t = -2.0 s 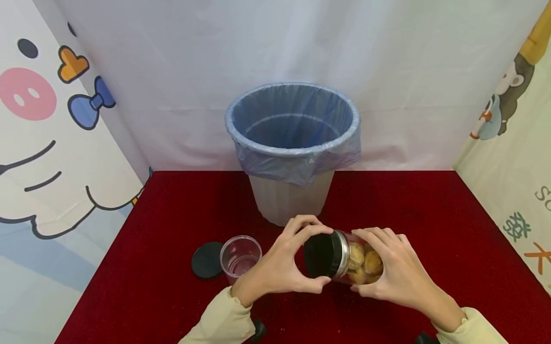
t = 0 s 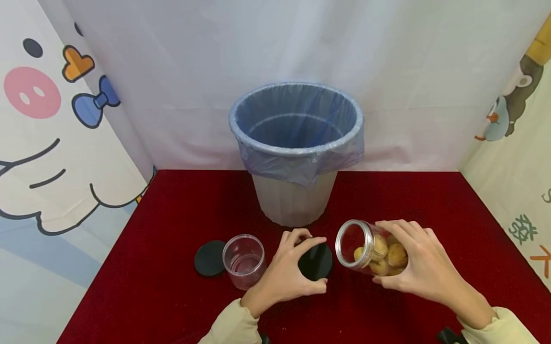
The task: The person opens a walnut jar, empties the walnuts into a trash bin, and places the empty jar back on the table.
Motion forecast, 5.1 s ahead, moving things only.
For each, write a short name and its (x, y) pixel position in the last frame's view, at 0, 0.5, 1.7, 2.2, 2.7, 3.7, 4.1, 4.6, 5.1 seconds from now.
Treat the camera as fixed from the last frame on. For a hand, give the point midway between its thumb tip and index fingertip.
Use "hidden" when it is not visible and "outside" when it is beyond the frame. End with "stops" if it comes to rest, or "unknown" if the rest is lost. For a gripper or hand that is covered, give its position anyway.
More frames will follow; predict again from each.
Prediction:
large clear jar with silver rim: (374, 249) (375, 246) (382, 232) (384, 224) (387, 212) (394, 189) (395, 177) (396, 161) (396, 143)
glossy black jar lid: (315, 261) (315, 266) (312, 272) (307, 273) stops
bunch of walnuts: (383, 254) (385, 250) (392, 237) (395, 229) (400, 218) (405, 194) (407, 183) (410, 167) (411, 149)
left hand: (320, 255) (319, 260) (317, 263) (312, 239) (288, 211) (249, 174) (243, 166) (240, 159) (244, 153)
right hand: (365, 248) (367, 244) (374, 231) (376, 223) (380, 213) (387, 194) (389, 183) (390, 167) (391, 151)

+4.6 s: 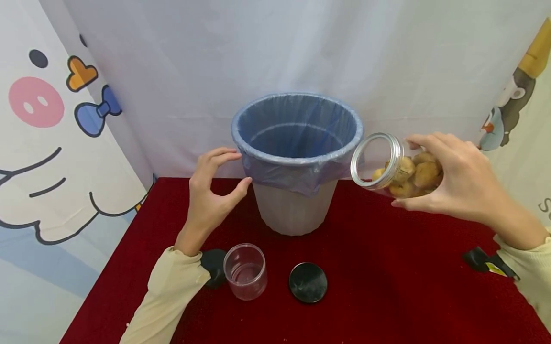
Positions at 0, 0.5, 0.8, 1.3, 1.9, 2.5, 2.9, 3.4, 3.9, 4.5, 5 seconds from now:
large clear jar with silver rim: (396, 170) (396, 152) (394, 138) (390, 126) (378, 119) (370, 116) (362, 114) (357, 113) (356, 112) stops
bunch of walnuts: (410, 176) (410, 158) (409, 144) (405, 131) (390, 125) (379, 122) (368, 119) (360, 118) (356, 118) stops
left hand: (243, 168) (247, 161) (252, 156) stops
right hand: (390, 176) (391, 160) (391, 147) (386, 135) (375, 126) (366, 121) (360, 117) (357, 112) (358, 110) (358, 109) (363, 103)

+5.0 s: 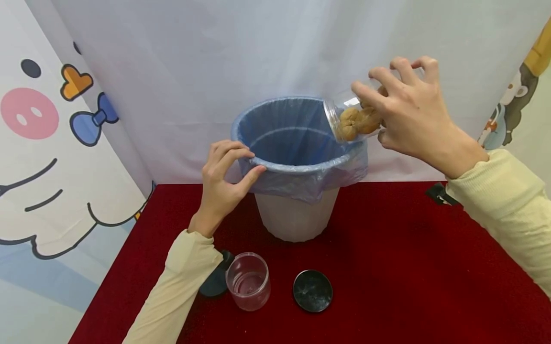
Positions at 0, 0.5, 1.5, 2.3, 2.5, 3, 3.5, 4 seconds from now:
large clear jar with silver rim: (358, 112) (357, 110) (356, 112) (357, 111) (357, 111) (349, 108) (340, 119) (349, 104)
bunch of walnuts: (358, 120) (351, 122) (352, 120) (320, 157) hidden hidden hidden hidden
right hand: (366, 107) (361, 105) (358, 106) (361, 105) (360, 107) (347, 102) (331, 114) (342, 98)

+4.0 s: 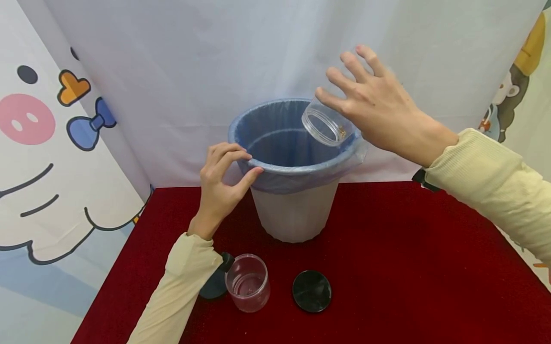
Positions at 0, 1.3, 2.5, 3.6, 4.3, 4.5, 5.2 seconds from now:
large clear jar with silver rim: (341, 109) (343, 109) (371, 127) (387, 142) (397, 159) (399, 163) (402, 181)
right hand: (334, 103) (346, 102) (366, 131) (382, 149) (388, 172) (390, 174) (387, 188)

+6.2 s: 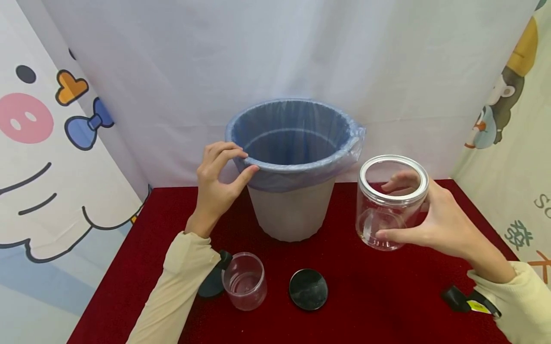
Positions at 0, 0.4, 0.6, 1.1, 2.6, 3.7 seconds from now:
large clear jar with silver rim: (390, 202) (388, 209) (384, 213) (378, 225) (367, 247) (358, 266)
right hand: (374, 207) (373, 212) (370, 217) (365, 227) (356, 246) (347, 264)

